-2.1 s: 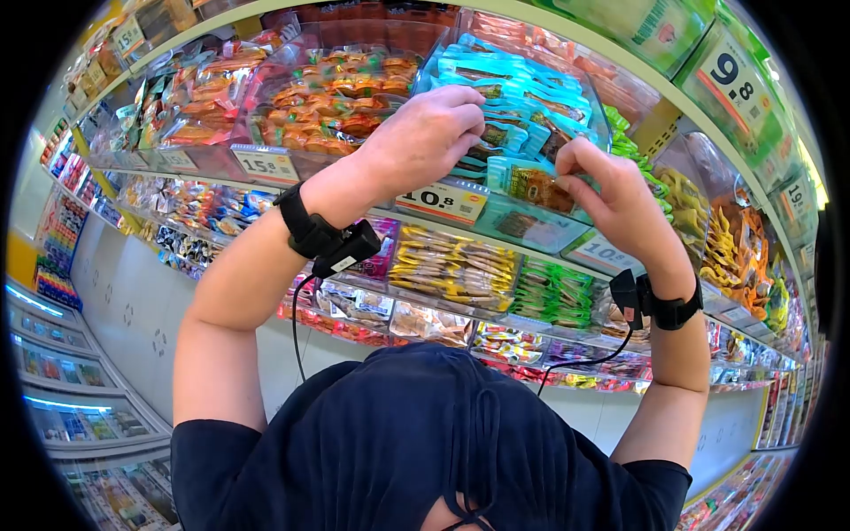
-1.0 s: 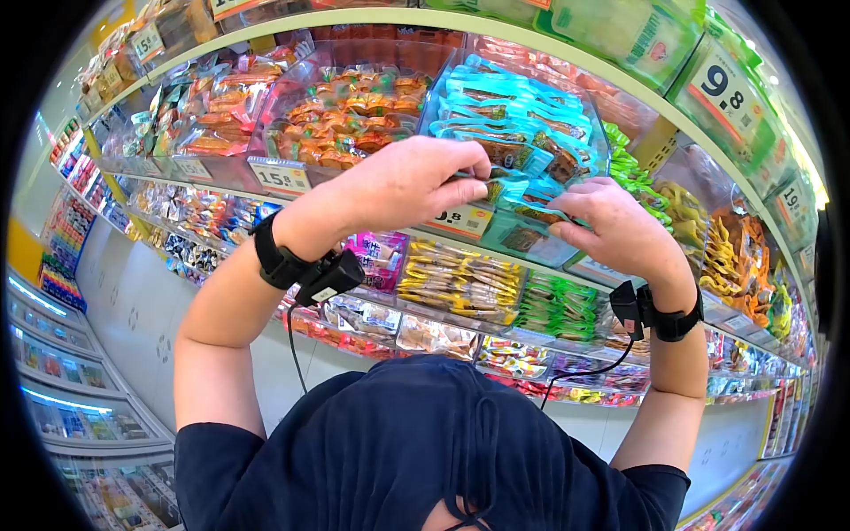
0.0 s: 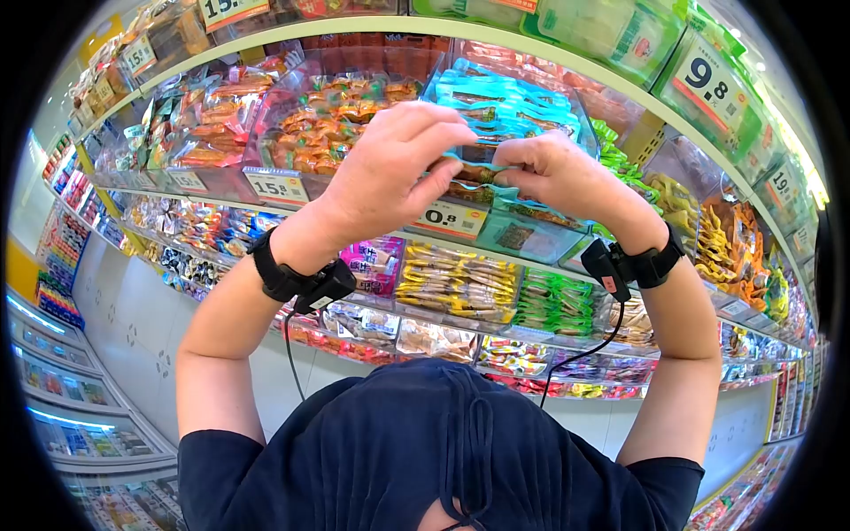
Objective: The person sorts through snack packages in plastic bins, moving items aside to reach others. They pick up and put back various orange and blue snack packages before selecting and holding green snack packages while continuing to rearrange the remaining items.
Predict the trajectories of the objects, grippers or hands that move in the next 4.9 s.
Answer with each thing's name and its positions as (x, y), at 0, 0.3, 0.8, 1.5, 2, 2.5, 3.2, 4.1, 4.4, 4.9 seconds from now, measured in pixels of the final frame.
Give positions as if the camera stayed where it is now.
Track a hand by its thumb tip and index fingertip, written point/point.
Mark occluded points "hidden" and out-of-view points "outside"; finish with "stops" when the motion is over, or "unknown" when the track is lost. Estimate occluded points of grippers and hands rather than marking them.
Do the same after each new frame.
blue snack packet: (481, 151) (491, 152) (517, 146) (550, 200) stops
blue snack packet: hidden hidden hidden (492, 147) (484, 149) (483, 160) (472, 171) stops
blue snack packet: hidden hidden hidden (544, 152) (539, 153) (542, 154) (547, 181) stops
blue snack packet: hidden hidden hidden hidden hidden hidden (486, 141) (483, 137) (477, 145) (469, 158)
blue snack packet: hidden hidden hidden hidden hidden hidden (538, 148) (543, 147) (546, 151) (552, 163)
left hand: (456, 159)/(467, 136) (466, 187)/(469, 169) (464, 186)/(467, 169) (473, 147)/(471, 139) (475, 147)/(471, 133) (467, 148)/(481, 143) (470, 160)/(471, 158) (470, 123)/(470, 115) (469, 126)/(473, 120) (462, 145)/(469, 144)
right hand: (501, 176)/(506, 171) (519, 148)/(519, 143) (549, 152)/(559, 144) (570, 200)/(565, 188) (562, 163)/(559, 164) (548, 156)/(557, 140) (552, 182)/(547, 174) (549, 144)/(550, 122) (551, 147)/(557, 133) (560, 160)/(550, 152)

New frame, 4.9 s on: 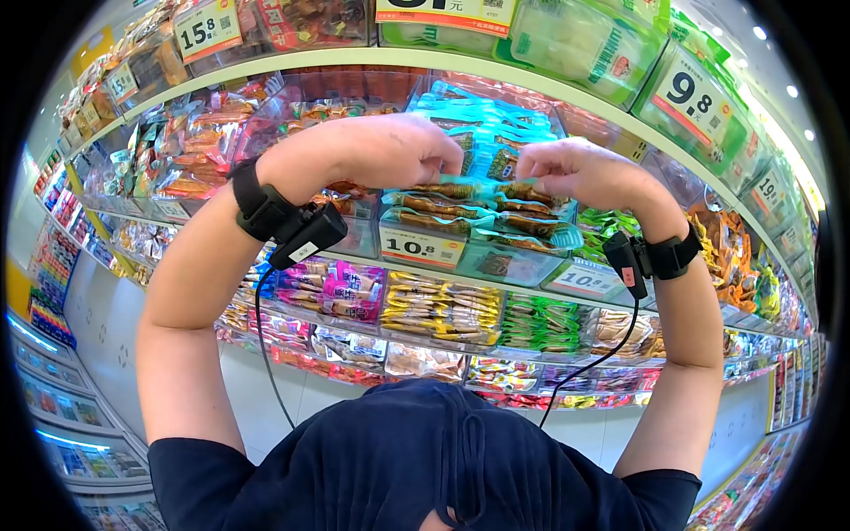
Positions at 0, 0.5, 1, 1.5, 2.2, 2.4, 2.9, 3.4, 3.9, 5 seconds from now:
blue snack packet: (457, 153) (455, 157) (455, 165) (452, 171) (446, 186) (443, 186) (438, 181) hidden hidden hidden
blue snack packet: (507, 165) (508, 161) (514, 168) (516, 183) (517, 185) (521, 189) (523, 190) hidden hidden hidden
blue snack packet: hidden hidden hidden hidden (459, 147) (459, 147) (454, 151) (457, 161) (454, 171) (444, 172)
blue snack packet: hidden hidden hidden hidden (511, 154) (511, 154) (513, 154) (516, 176) stops
left hand: (437, 177)/(445, 175) (449, 167)/(458, 157) (442, 170)/(450, 151) (444, 168)/(449, 160) (453, 175)/(450, 174) (461, 173)/(452, 171) (441, 153)/(454, 128) (449, 155)/(459, 143) (452, 171)/(454, 159) (447, 152)/(457, 132)
right hand: (537, 186)/(527, 178) (524, 160)/(530, 153) (524, 176)/(529, 165) (521, 190)/(514, 175) (522, 182)/(524, 179) (512, 172)/(526, 176) (529, 178)/(527, 149) (524, 158)/(522, 138) (522, 177)/(504, 168) (519, 165)/(518, 129)

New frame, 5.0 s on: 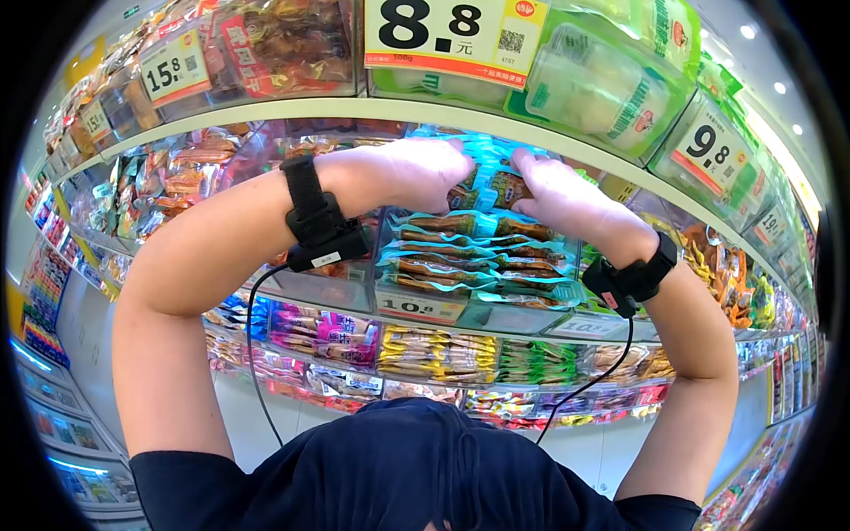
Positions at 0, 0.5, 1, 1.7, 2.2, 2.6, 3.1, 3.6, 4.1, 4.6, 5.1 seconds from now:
blue snack packet: (460, 195) (456, 194) (449, 209) (439, 213) hidden hidden hidden hidden hidden hidden hidden
blue snack packet: (513, 190) (510, 193) (520, 208) (522, 221) hidden hidden hidden hidden hidden hidden hidden
blue snack packet: hidden hidden hidden (463, 185) (458, 191) (454, 199) (450, 194) (445, 198) (440, 205) hidden hidden
blue snack packet: hidden hidden hidden (509, 190) (516, 197) (522, 202) (523, 213) (522, 214) (522, 214) (524, 218) hidden
blue snack packet: hidden hidden hidden hidden hidden hidden (507, 178) (507, 178) (507, 178) (513, 183) (524, 193)
left hand: (444, 201)/(454, 177) (446, 201)/(447, 190) (449, 209)/(448, 204) (445, 205)/(451, 170) (444, 190)/(442, 181) (445, 192)/(452, 186) (449, 188)/(455, 174) (444, 191)/(450, 181) (442, 183)/(439, 180) (442, 189)/(459, 185) (443, 191)/(458, 187)
right hand: (519, 210)/(518, 171) (524, 200)/(527, 184) (537, 212)/(539, 203) (514, 200)/(513, 169) (523, 185)/(523, 179) (538, 197)/(534, 190) (540, 217)/(521, 211) (531, 221)/(519, 210) (532, 221)/(522, 212) (531, 169)/(536, 160) (540, 172)/(538, 164)

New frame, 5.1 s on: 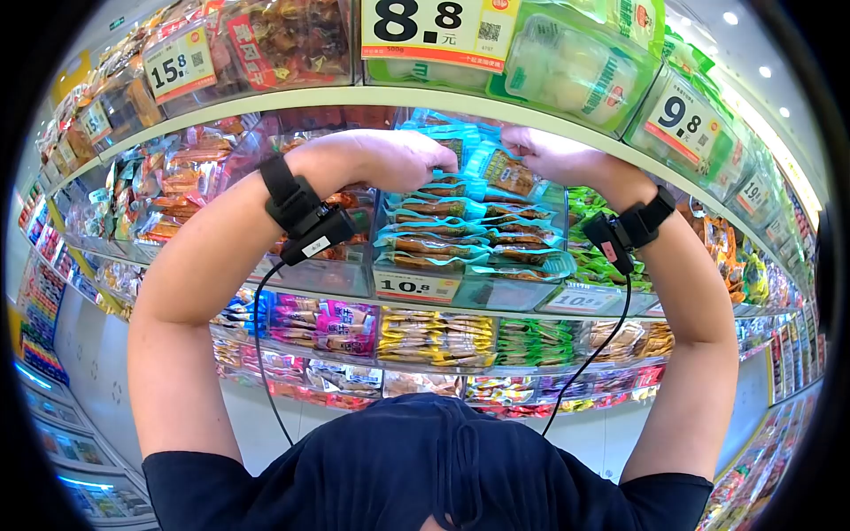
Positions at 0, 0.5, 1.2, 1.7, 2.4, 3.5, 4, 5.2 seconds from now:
blue snack packet: (510, 174) (509, 184) (508, 183) (506, 184) (514, 194) hidden hidden hidden
blue snack packet: (449, 155) (450, 156) (440, 158) (435, 164) (439, 181) (441, 191) hidden hidden
blue snack packet: hidden hidden (497, 153) (497, 153) (500, 162) (512, 170) (513, 175) (508, 188)
left hand: (433, 176)/(447, 172) (434, 174)/(443, 170) (431, 136)/(428, 125) (423, 164)/(434, 160) (456, 183)/(473, 180) (452, 180)/(455, 170) (455, 157)/(449, 158) (436, 141)/(441, 136)
right hand: (524, 153)/(522, 147) (525, 184)/(506, 175) (533, 190)/(499, 173) (527, 190)/(493, 173) (514, 154)/(514, 136) (520, 153)/(515, 150) (514, 166)/(511, 170) (511, 128)/(511, 124)

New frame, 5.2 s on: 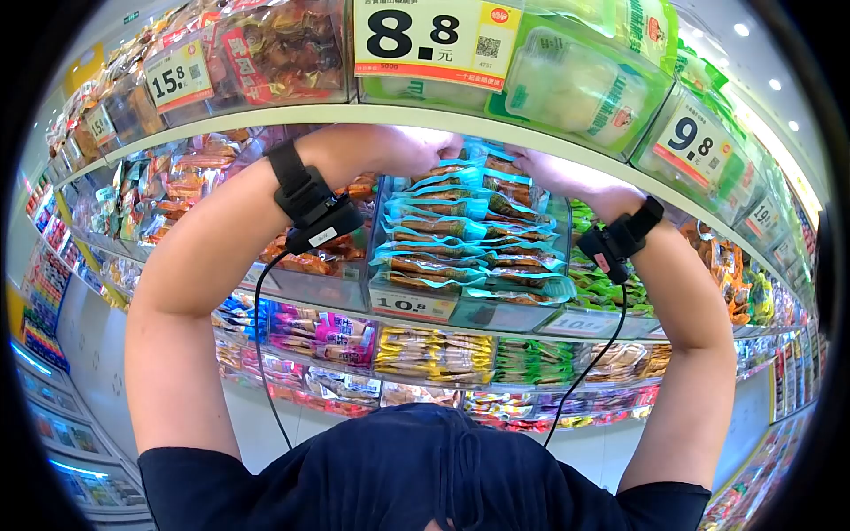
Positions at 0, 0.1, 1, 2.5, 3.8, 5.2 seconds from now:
blue snack packet: (506, 166) (508, 167) (510, 172) (511, 187) (517, 193) hidden
left hand: (438, 157)/(443, 151) (431, 173)/(434, 170) (433, 158)/(452, 132) (447, 166)/(452, 160) (440, 139)/(443, 132) (432, 153)/(442, 161)
right hand: (515, 145)/(516, 141) (520, 153)/(523, 148) (512, 149)/(509, 127) (504, 159)/(510, 161) unknown

